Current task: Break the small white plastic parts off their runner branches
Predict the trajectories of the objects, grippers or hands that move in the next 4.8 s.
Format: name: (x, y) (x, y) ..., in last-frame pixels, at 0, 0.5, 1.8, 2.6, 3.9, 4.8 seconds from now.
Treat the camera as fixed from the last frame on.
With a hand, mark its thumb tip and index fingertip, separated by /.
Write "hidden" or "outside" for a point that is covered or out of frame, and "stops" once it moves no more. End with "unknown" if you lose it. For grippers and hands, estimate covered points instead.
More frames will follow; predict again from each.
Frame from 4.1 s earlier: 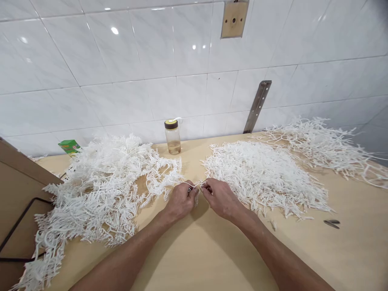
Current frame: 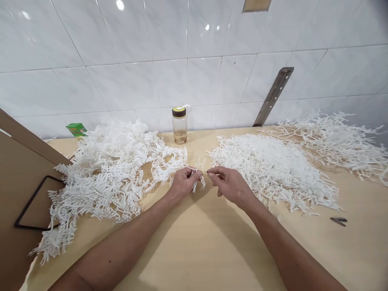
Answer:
right hand: (212, 175)/(209, 175) (203, 178)/(204, 181) (200, 182)/(199, 188) (204, 181)/(203, 184) (202, 181)/(200, 181) (201, 184)/(203, 187)

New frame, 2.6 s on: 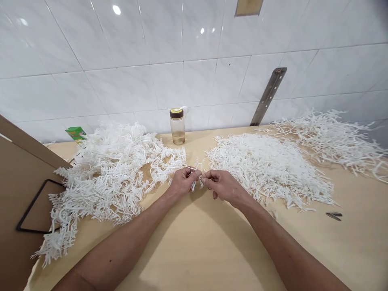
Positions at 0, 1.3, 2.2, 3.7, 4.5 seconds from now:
left hand: (203, 170)/(197, 179) (198, 167)/(195, 177) (198, 171)/(197, 176) (195, 164)/(193, 173) (199, 167)/(201, 179)

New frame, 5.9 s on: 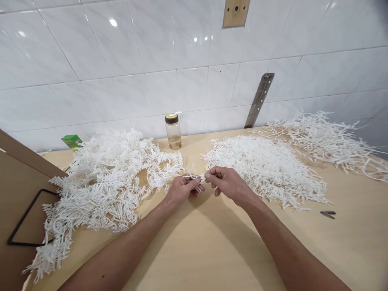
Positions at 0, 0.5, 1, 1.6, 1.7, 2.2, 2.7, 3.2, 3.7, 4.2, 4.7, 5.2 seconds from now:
white plastic runner branch: (193, 176) (193, 176) (194, 177) (193, 178) (192, 177) (192, 179) (187, 173) stops
left hand: (203, 179)/(203, 186) (202, 177)/(201, 186) (204, 180)/(200, 188) (203, 179)/(198, 188) (202, 178)/(198, 188) (205, 182)/(198, 192) (198, 174)/(193, 184) (197, 174)/(193, 183) (197, 174)/(193, 183) (201, 177)/(195, 187) (197, 173)/(194, 182) (198, 172)/(196, 182)
right hand: (205, 176)/(206, 181) (207, 175)/(209, 183) (208, 184)/(206, 182) (208, 181)/(207, 186) (208, 181)/(208, 186) (218, 175)/(216, 179) (207, 176)/(205, 178) (202, 177)/(201, 180) (201, 177)/(200, 179) (204, 177)/(202, 179) (207, 172)/(206, 172) (196, 178)/(202, 184)

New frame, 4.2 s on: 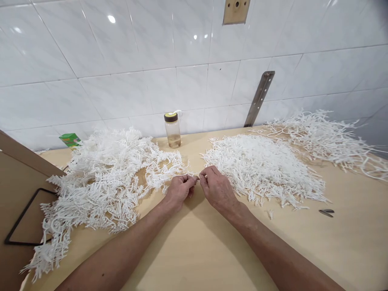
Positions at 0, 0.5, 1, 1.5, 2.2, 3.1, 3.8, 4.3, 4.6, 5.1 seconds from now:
white plastic runner branch: (189, 174) (185, 171) (188, 171) (187, 171) (186, 176) (189, 172) (192, 175) (192, 181) (191, 184) (190, 180)
left hand: (200, 176)/(194, 186) (196, 172)/(193, 181) (198, 171)/(195, 181) (198, 172)/(197, 181) (195, 176)/(193, 182) (195, 170)/(198, 177) (202, 177)/(198, 186) (207, 183)/(201, 190) (206, 183)/(200, 187) (204, 179)/(196, 184)
right hand: (203, 176)/(201, 178) (206, 171)/(206, 171) (195, 177)/(202, 183) (196, 175)/(201, 184) (198, 180)/(201, 184) (198, 177)/(199, 181) (204, 175)/(204, 175) stops

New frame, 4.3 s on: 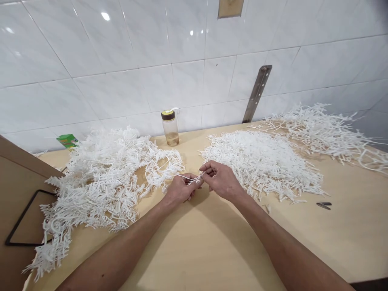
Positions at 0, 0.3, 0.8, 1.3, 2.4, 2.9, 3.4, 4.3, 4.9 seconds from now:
white plastic runner branch: (190, 179) (189, 181) (188, 177) (188, 177) (181, 171) (184, 173) (184, 173) (183, 173) (180, 170)
left hand: (205, 180)/(199, 187) (204, 179)/(198, 184) (201, 176)/(194, 181) (199, 173)/(195, 177) (192, 168)/(184, 178) (196, 170)/(190, 179) (196, 172)/(189, 180) (195, 169)/(188, 179) (192, 168)/(185, 177)
right hand: (204, 177)/(201, 173) (202, 175)/(202, 171) (200, 174)/(200, 173) (199, 174)/(200, 179) (206, 173)/(204, 173) (195, 178)/(195, 183) (196, 180)/(197, 184) (197, 179)/(197, 178) (190, 192)/(188, 199)

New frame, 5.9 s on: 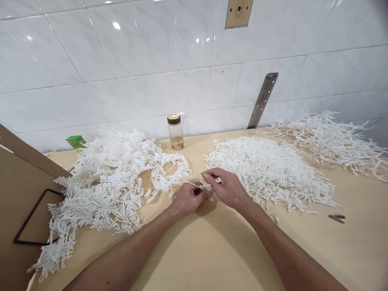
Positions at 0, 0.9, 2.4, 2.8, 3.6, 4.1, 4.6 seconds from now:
white plastic runner branch: (183, 178) (179, 180) (191, 174) (191, 171) (192, 176) (194, 179) (198, 176)
left hand: (215, 191)/(207, 199) (210, 201)/(209, 207) (195, 172)/(199, 185) (188, 165)/(190, 173) (186, 167)/(189, 166) (199, 190)/(201, 192) (190, 165)/(196, 168)
right hand: (206, 175)/(204, 179) (200, 186)/(199, 189) (210, 168)/(205, 171) (205, 173)/(201, 176) (209, 170)/(207, 170) (225, 159)/(220, 161) (218, 161)/(212, 165)

